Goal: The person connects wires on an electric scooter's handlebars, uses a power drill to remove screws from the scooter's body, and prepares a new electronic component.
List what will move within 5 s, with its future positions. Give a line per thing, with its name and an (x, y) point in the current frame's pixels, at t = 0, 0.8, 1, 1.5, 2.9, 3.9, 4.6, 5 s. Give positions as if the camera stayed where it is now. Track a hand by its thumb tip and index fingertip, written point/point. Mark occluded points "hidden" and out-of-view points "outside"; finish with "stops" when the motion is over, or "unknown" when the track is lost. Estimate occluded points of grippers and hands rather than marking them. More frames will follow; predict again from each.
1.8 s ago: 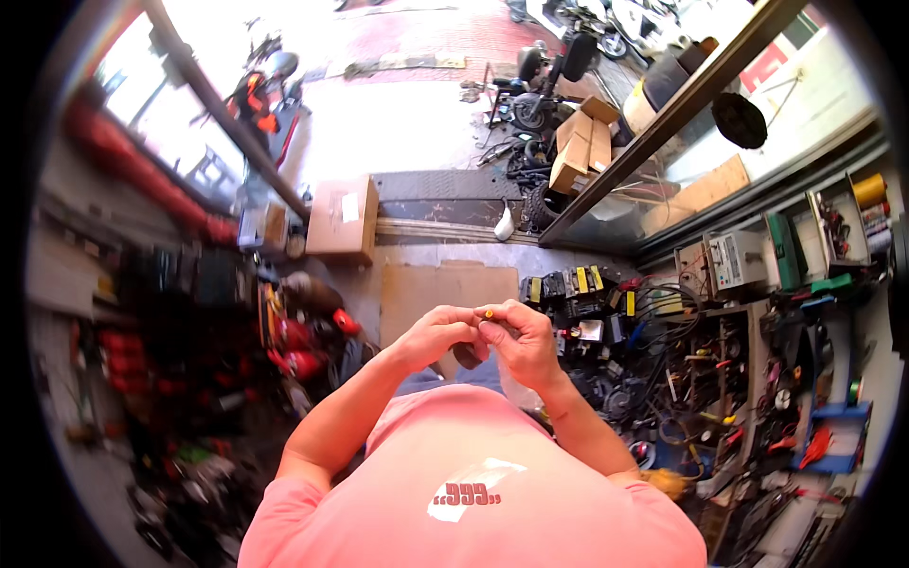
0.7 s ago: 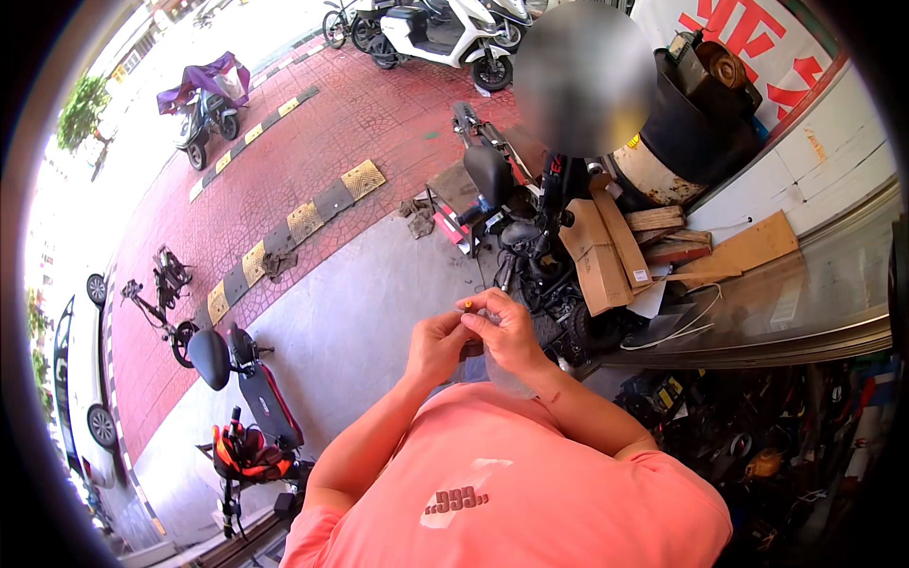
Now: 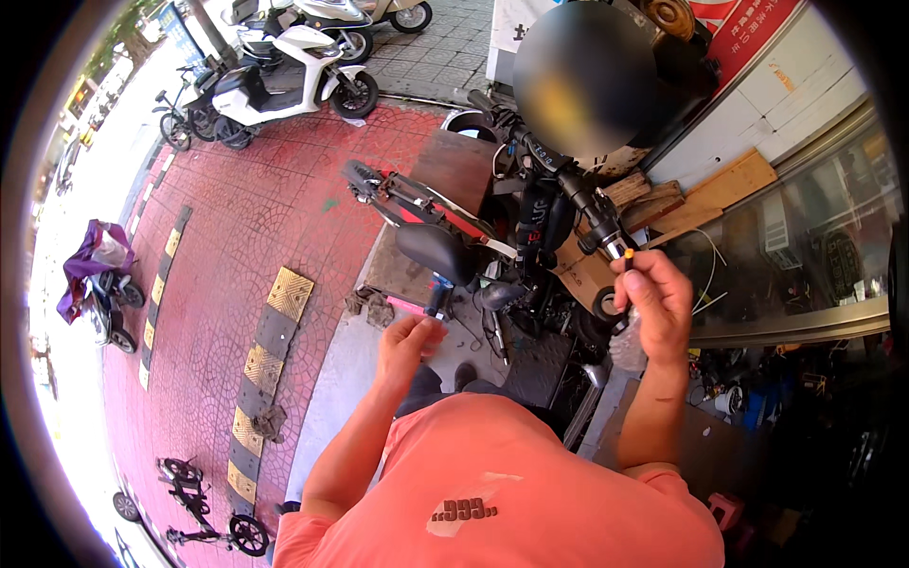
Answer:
black thumb throttle with yellow-tipped cable: (609, 302) (427, 287) (563, 295) hidden hidden hidden hidden hidden
small clear plastic bag: (626, 345) (577, 324) (565, 319) (595, 266) (572, 273) (590, 281) (615, 292) (632, 299)
left hand: (429, 322)/(441, 325) (528, 207)/(558, 179) (512, 192)/(546, 166) (552, 135)/(556, 140) (528, 143)/(529, 154) (541, 295)/(549, 266) (576, 228)/(588, 227) (587, 217)/(590, 224)
right hand: (633, 274)/(619, 268) (450, 265)/(438, 265) (601, 271)/(585, 266) (591, 191)/(585, 195) (591, 216)/(586, 220) (585, 210)/(580, 208) (606, 251)/(596, 223) (630, 253)/(623, 233)

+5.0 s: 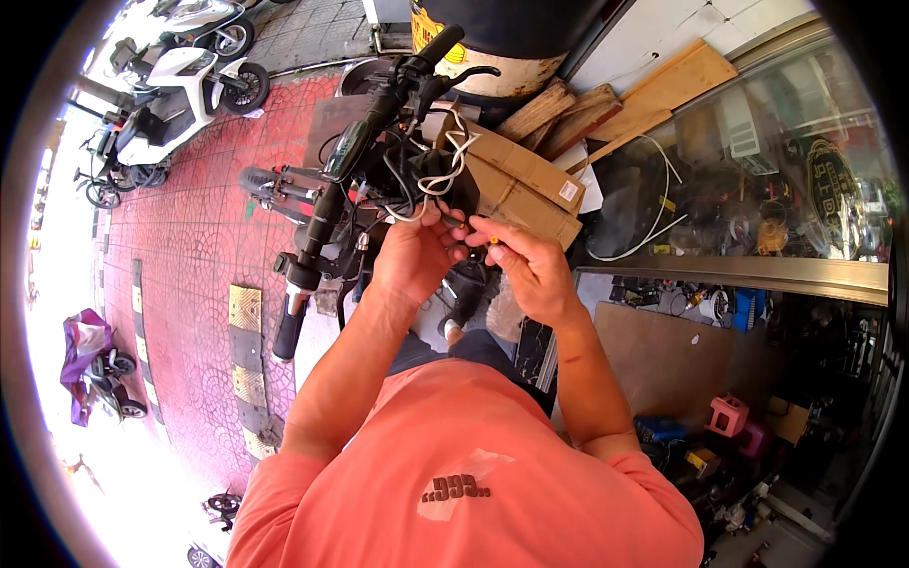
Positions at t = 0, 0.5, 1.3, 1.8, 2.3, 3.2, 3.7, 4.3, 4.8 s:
black thumb throttle with yellow-tipped cable: hidden (480, 257) (478, 259) (478, 259) (475, 266) (471, 268) (499, 278) (495, 270) (506, 243)
small clear plastic bag: (506, 312) (499, 305) (492, 306) (500, 313) (486, 310) (484, 307) (508, 330) (500, 331) (484, 320)
left hand: (435, 205)/(442, 210) (436, 206)/(443, 211) (437, 205)/(447, 210) (440, 206)/(449, 210) (444, 208)/(456, 212) (451, 218)/(457, 223) (492, 265)/(507, 264) (478, 241)/(503, 252) (406, 335)/(406, 275)
right hand: (497, 246)/(482, 219) (483, 247)/(483, 238) (481, 246)/(479, 232) (481, 243)/(482, 231) (477, 239)/(481, 232) (472, 237)/(477, 233) (516, 234)/(503, 223) (475, 292)/(497, 246) (496, 248)/(516, 222)

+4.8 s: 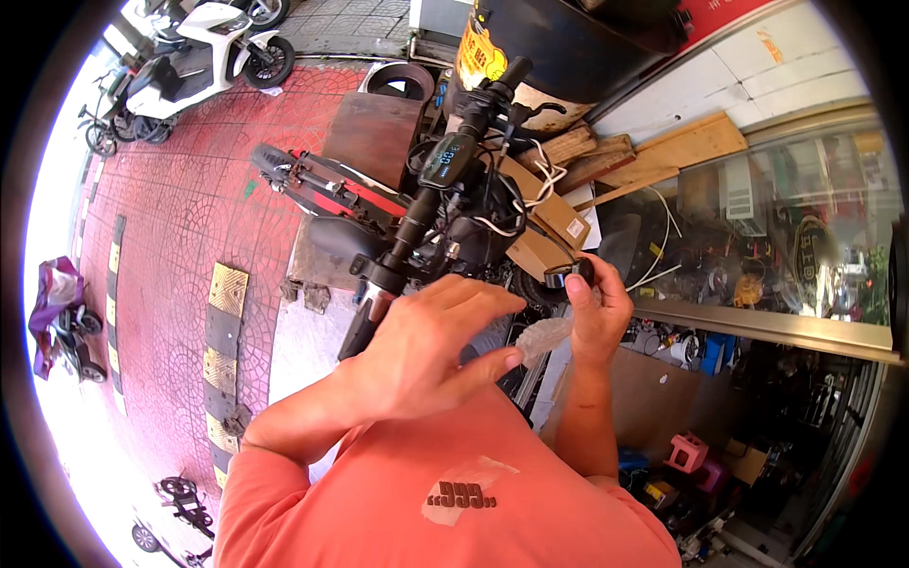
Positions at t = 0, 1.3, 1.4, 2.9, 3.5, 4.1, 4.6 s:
black thumb throttle with yellow-tipped cable: (571, 274) (536, 241) (538, 242) hidden (484, 305) (473, 363) hidden
small clear plastic bag: (543, 338) (505, 313) (506, 314) (494, 335) (508, 337) (510, 307) (512, 280)
left hand: (511, 345)/(512, 291) (441, 301)/(445, 278) (441, 301)/(445, 277) (472, 230)/(469, 244) (485, 243)/(479, 264) (504, 246)/(494, 267) (441, 260)/(458, 261)
right hand: (565, 277)/(578, 256) (545, 239)/(547, 229) (546, 241)/(547, 231) (481, 258)/(483, 257) (485, 266)/(472, 281) (488, 327)/(485, 340) (513, 200)/(501, 196)

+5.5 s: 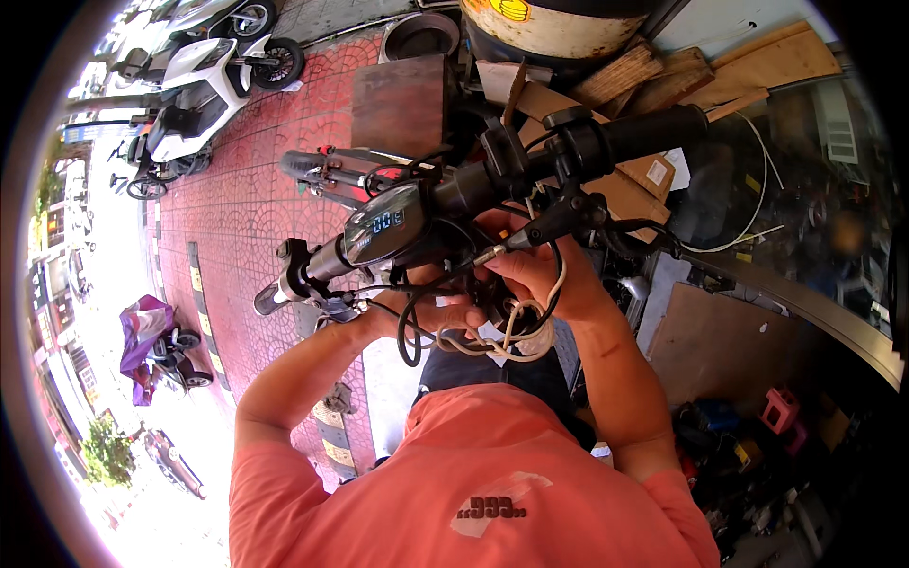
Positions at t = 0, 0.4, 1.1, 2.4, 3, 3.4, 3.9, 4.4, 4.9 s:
black thumb throttle with yellow-tipped cable: hidden hidden hidden (461, 305) (514, 301) (538, 290) (536, 294) (516, 297) (506, 297)
small clear plastic bag: (531, 338) (517, 347) (575, 293) hidden hidden hidden hidden hidden hidden
black scooter handlebar with display and wires: (386, 223) (386, 223) (400, 211) (509, 159) (522, 181) (559, 164) (575, 159) (555, 163) (517, 179)
left hand: (478, 320)/(484, 286) (461, 316)/(465, 317) (320, 354)/(300, 314) (414, 230)/(402, 209) (403, 267)/(390, 262) (417, 260)/(408, 250) (439, 252)/(424, 240) (423, 237)/(444, 190) (404, 230)/(413, 205)
right hand: (490, 258)/(477, 223) (504, 239)/(500, 204) (620, 144)/(606, 133) (445, 306)/(429, 197) (486, 302)/(492, 238) (510, 294)/(522, 229) (502, 289)/(536, 236) (488, 288)/(503, 238) (478, 297)/(488, 242)

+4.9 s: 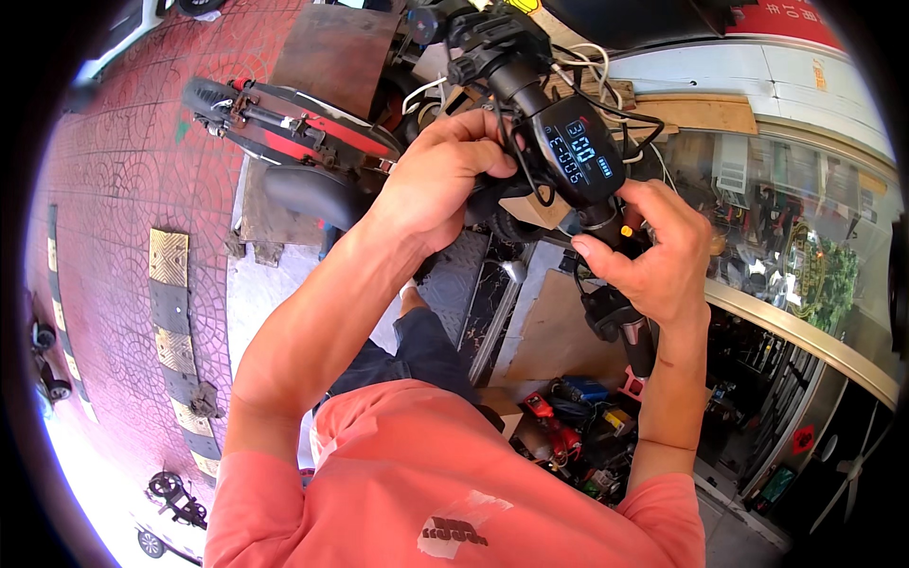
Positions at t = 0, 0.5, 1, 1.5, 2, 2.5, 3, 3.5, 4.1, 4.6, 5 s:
black thumb throttle with yellow-tipped cable: (631, 240) (624, 243) (621, 238) (624, 241) (631, 240) (640, 239) (644, 235) (648, 227) (702, 277) (678, 322) (683, 298)
left hand: (507, 163)/(525, 141) (511, 144)/(496, 158) (501, 156)/(480, 166) (505, 204)/(508, 182) (511, 242)/(528, 193) (518, 253)/(532, 194) (507, 249)/(531, 187) (508, 246)/(538, 178) (509, 227)/(521, 165) (506, 216)/(525, 153) (508, 221)/(533, 162)
right hand: (587, 241)/(617, 195) (585, 243)/(614, 198) (581, 242)/(611, 199) (584, 244)/(611, 199) (589, 245)/(613, 197) (593, 245)/(619, 196) (595, 236)/(635, 206) (599, 225)/(636, 191) (725, 215)/(730, 206) (699, 296)/(702, 289) (701, 270)/(705, 269)

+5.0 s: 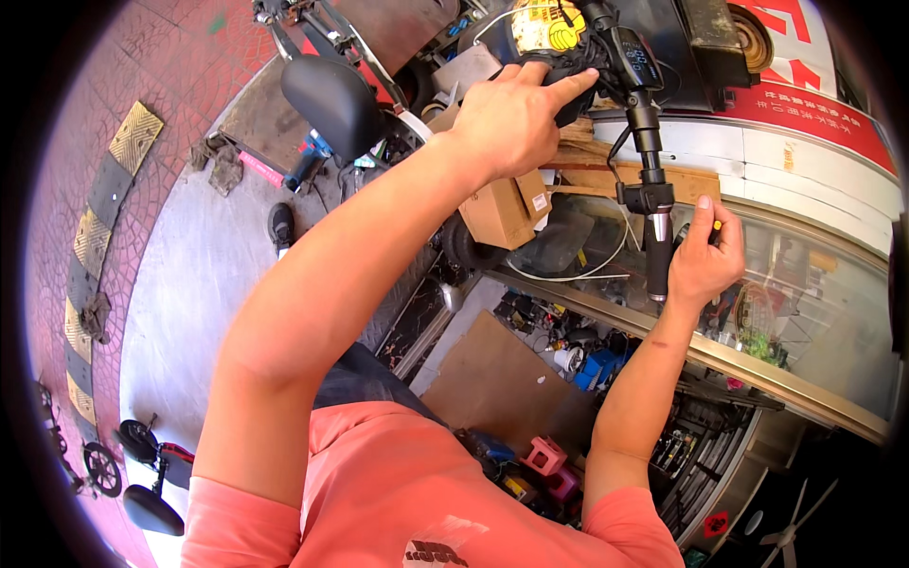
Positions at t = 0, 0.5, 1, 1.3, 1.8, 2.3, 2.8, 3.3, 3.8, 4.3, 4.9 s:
black thumb throttle with yellow-tipped cable: (687, 234) (693, 224) (692, 228) (686, 233) (638, 328) (472, 352) (474, 341) (453, 357) (424, 313) (410, 293) hidden
small clear plastic bag: hidden hidden hidden hidden (602, 349) (470, 397) (474, 400) (461, 377) (458, 336) (455, 315) (450, 319)
left hand: (545, 122)/(589, 74) (494, 185)/(532, 123) (236, 286)/(238, 285) (206, 285)/(209, 284) (375, 277)/(371, 275) (494, 346)/(481, 342) (495, 320)/(489, 331) (472, 338)/(472, 361) (437, 287)/(444, 308) (420, 268)/(432, 288) (455, 359)/(452, 356)
right hand: (707, 199)/(706, 207) (711, 190)/(711, 198) (709, 191)/(709, 199) (705, 198)/(704, 204) (669, 300)/(657, 300) (522, 325)/(496, 323) (546, 343)/(514, 334) (541, 333)/(524, 326) (469, 349)/(477, 316) (468, 345)/(476, 329) (454, 312)/(458, 311)

